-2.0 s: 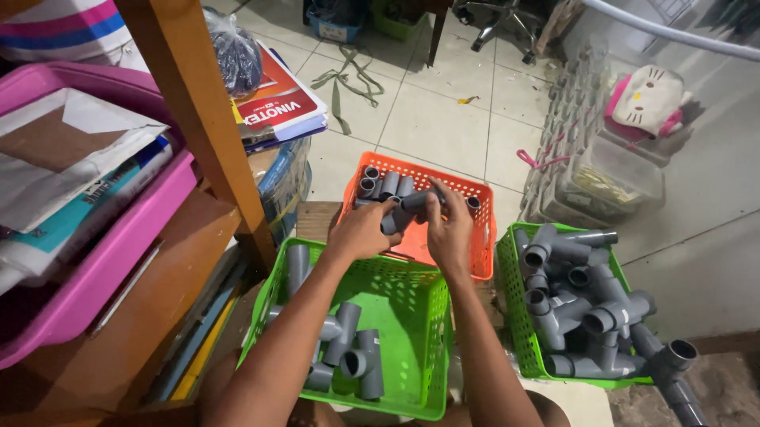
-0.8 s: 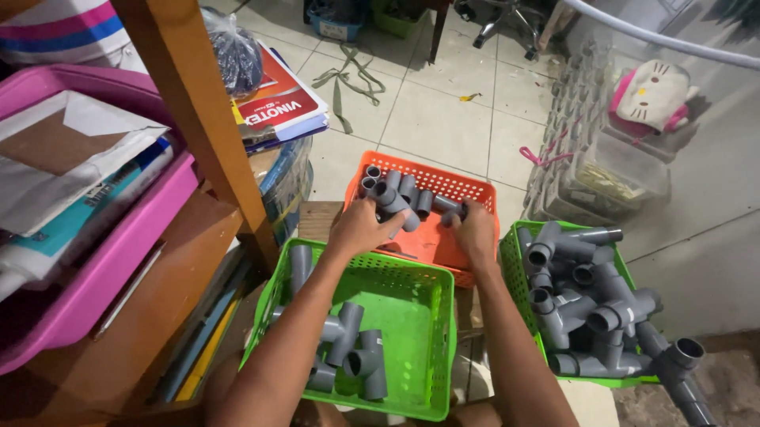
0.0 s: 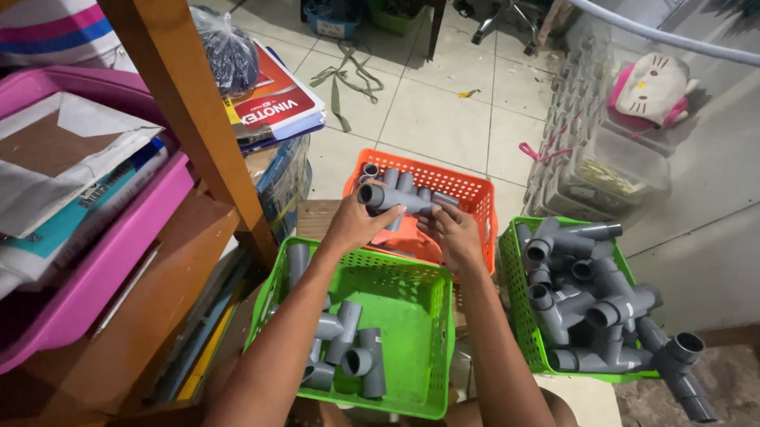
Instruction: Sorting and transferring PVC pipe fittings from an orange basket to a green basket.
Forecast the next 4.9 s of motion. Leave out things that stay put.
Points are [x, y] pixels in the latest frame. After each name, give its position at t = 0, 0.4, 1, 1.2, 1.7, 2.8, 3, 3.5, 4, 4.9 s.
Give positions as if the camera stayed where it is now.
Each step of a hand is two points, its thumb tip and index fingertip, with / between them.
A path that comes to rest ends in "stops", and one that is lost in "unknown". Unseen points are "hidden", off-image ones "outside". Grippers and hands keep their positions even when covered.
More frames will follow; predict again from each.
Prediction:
gray PVC tee fitting: [389, 199] [391, 199] [395, 203] [397, 208] [405, 211] [387, 197] [387, 196] [387, 198] [382, 195] [388, 191]
left hand: [401, 211]/[386, 190] [399, 209]/[385, 191] [405, 215]/[391, 201] [403, 209]/[400, 203] [411, 218]/[402, 196] [390, 204]/[392, 169] [391, 204]/[393, 169] [391, 204]/[393, 169] [388, 207]/[390, 171] [384, 200]/[381, 164]
right hand: [433, 209]/[433, 202] [434, 209]/[428, 198] [412, 217]/[422, 199] [392, 234]/[424, 198] [398, 243]/[422, 184] [398, 233]/[415, 212] [406, 226]/[420, 207] [405, 229]/[421, 201] [408, 224]/[421, 202] [424, 199]/[414, 210]

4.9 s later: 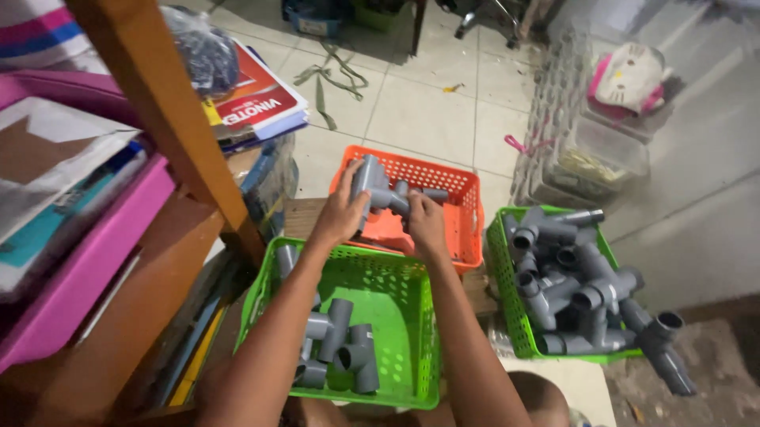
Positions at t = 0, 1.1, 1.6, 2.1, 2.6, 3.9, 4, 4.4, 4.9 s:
gray PVC tee fitting: [369, 186] [389, 210] [395, 197] [430, 188] [388, 360] stops
gray PVC tee fitting: [655, 337] [655, 337] [655, 337] [655, 337] [655, 337] [687, 353] [717, 361] [510, 233] [388, 203]
short gray PVC pipe: [669, 323] [669, 323] [669, 323] [669, 323] [669, 323] [716, 347] [759, 358] [580, 295] [401, 232]
left hand: [370, 196]/[365, 161] [392, 218]/[392, 198] [386, 210]/[382, 184] [381, 203]/[380, 193] [379, 206]/[381, 201] [380, 210]/[384, 207] [380, 210]/[382, 208] [373, 192]/[379, 208] [377, 186]/[371, 199]
right hand: [410, 194]/[400, 205] [419, 185]/[413, 195] [392, 193]/[402, 189] [433, 186]/[455, 181] [402, 309]/[402, 275] [675, 370]/[676, 375] [698, 376]/[692, 386] [497, 259]/[503, 255] [384, 223]/[399, 201]

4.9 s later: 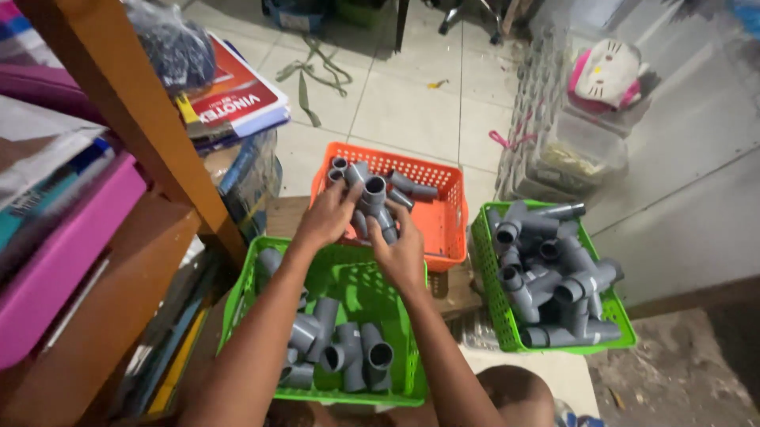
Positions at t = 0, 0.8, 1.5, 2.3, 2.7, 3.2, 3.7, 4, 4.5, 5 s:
gray PVC tee fitting: [373, 199] [345, 187] [352, 199] [356, 201] [354, 193] [358, 198] [357, 201] [359, 200] [353, 195] [359, 213]
short gray PVC pipe: [387, 228] [401, 203] [399, 199] [399, 199] [399, 199] [399, 199] [399, 199] [399, 199] [399, 199] hidden
left hand: [362, 182]/[356, 195] [328, 172]/[321, 170] [341, 177]/[330, 175] [353, 186]/[339, 180] [359, 190]/[338, 177] [363, 197]/[343, 181] [356, 195]/[335, 180] [365, 192]/[344, 177] [361, 181]/[343, 181] [364, 189]/[364, 206]
right hand: [369, 219]/[384, 197] [403, 221]/[417, 196] [442, 293]/[465, 281] [428, 264]/[445, 236] [356, 227]/[369, 203] [366, 232]/[376, 218] [366, 224]/[382, 210] [383, 208]/[384, 212] [379, 215]/[381, 210] [387, 205]/[398, 185]

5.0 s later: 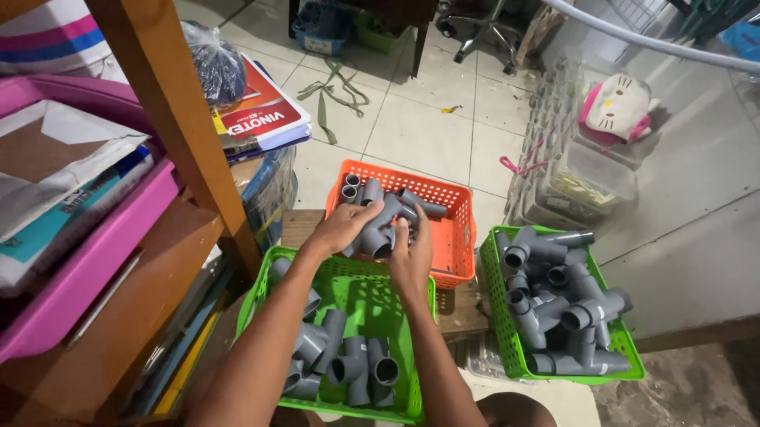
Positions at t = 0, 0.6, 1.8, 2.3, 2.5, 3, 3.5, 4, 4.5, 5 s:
gray PVC tee fitting: [374, 229] [373, 234] [349, 300] [320, 339] stops
gray PVC tee fitting: [533, 249] [533, 249] [533, 249] [533, 249] [533, 249] [533, 249] [530, 249] [527, 249] [528, 245] [523, 203]
left hand: [381, 206]/[380, 222] [393, 211]/[385, 238] [343, 272]/[354, 266] [367, 420]/[368, 338] [357, 423]/[365, 379] [362, 411]/[370, 392] [380, 389]/[378, 366] [381, 235]/[382, 226] [379, 245]/[376, 242] [379, 244]/[375, 240]
right hand: [403, 222]/[414, 204] [428, 220]/[432, 213] [409, 224]/[403, 213] [395, 223]/[387, 220] [362, 237]/[364, 253] [352, 246]/[368, 273] [508, 234]/[503, 222] [529, 265]/[522, 235] [538, 254]/[526, 225] [520, 218]/[516, 216]

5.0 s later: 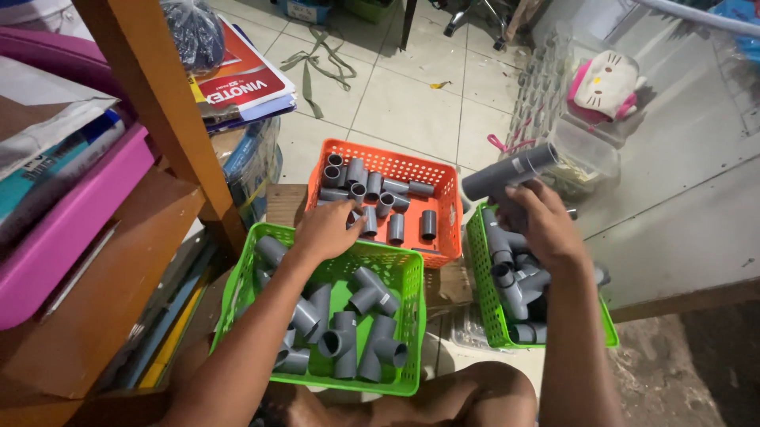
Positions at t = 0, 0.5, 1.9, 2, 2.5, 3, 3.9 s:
gray PVC tee fitting: [511, 178] [361, 206] [366, 220] [367, 220] [365, 203] [358, 203] [348, 301]
left hand: [365, 218]/[362, 215] [359, 198]/[368, 205] [375, 213]/[370, 213] [375, 213]/[369, 214] [360, 203]/[360, 191] [348, 193]/[355, 191] [388, 216]/[387, 208]
right hand: [507, 193]/[503, 191] [363, 213]/[361, 209] [395, 202]/[389, 198] [401, 202]/[395, 199] [420, 205]/[433, 187] [413, 207]/[416, 193] [417, 207]/[419, 193]

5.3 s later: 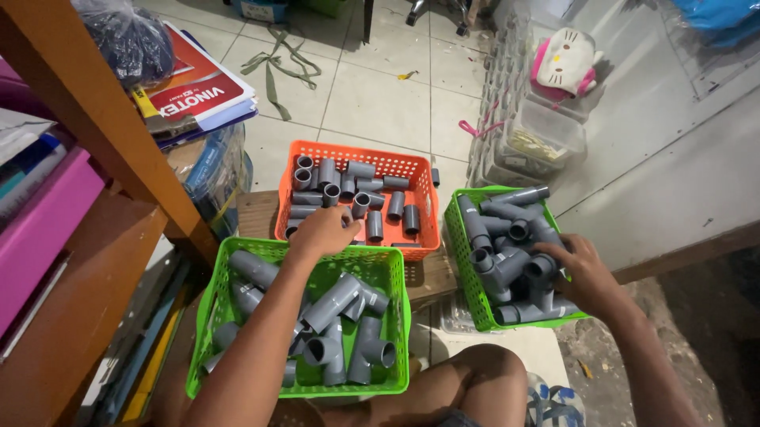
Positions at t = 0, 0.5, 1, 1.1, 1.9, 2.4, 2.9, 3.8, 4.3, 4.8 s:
gray PVC tee fitting: [552, 262] [570, 234] [373, 200] [367, 200] [341, 198] [350, 199] [371, 187] [304, 332] stops
short gray PVC pipe: hidden [566, 203] [346, 205] [341, 206] [319, 173] [303, 172] hidden hidden hidden hidden
left hand: [359, 223]/[346, 234] [362, 220]/[349, 228] [339, 184]/[353, 199] [335, 187]/[346, 197] [326, 177]/[327, 180] [298, 165]/[302, 167] [346, 200]/[347, 192] [329, 185]/[335, 187] [347, 212]/[346, 209] [350, 217]/[347, 217]
right hand: [560, 282]/[534, 247] [554, 263]/[555, 228] [362, 200]/[380, 180] [361, 199]/[378, 180] [338, 214]/[353, 179] [340, 212]/[356, 187] [387, 192]/[375, 190] [380, 197]/[351, 211] [379, 236]/[374, 236] [536, 301]/[555, 280]

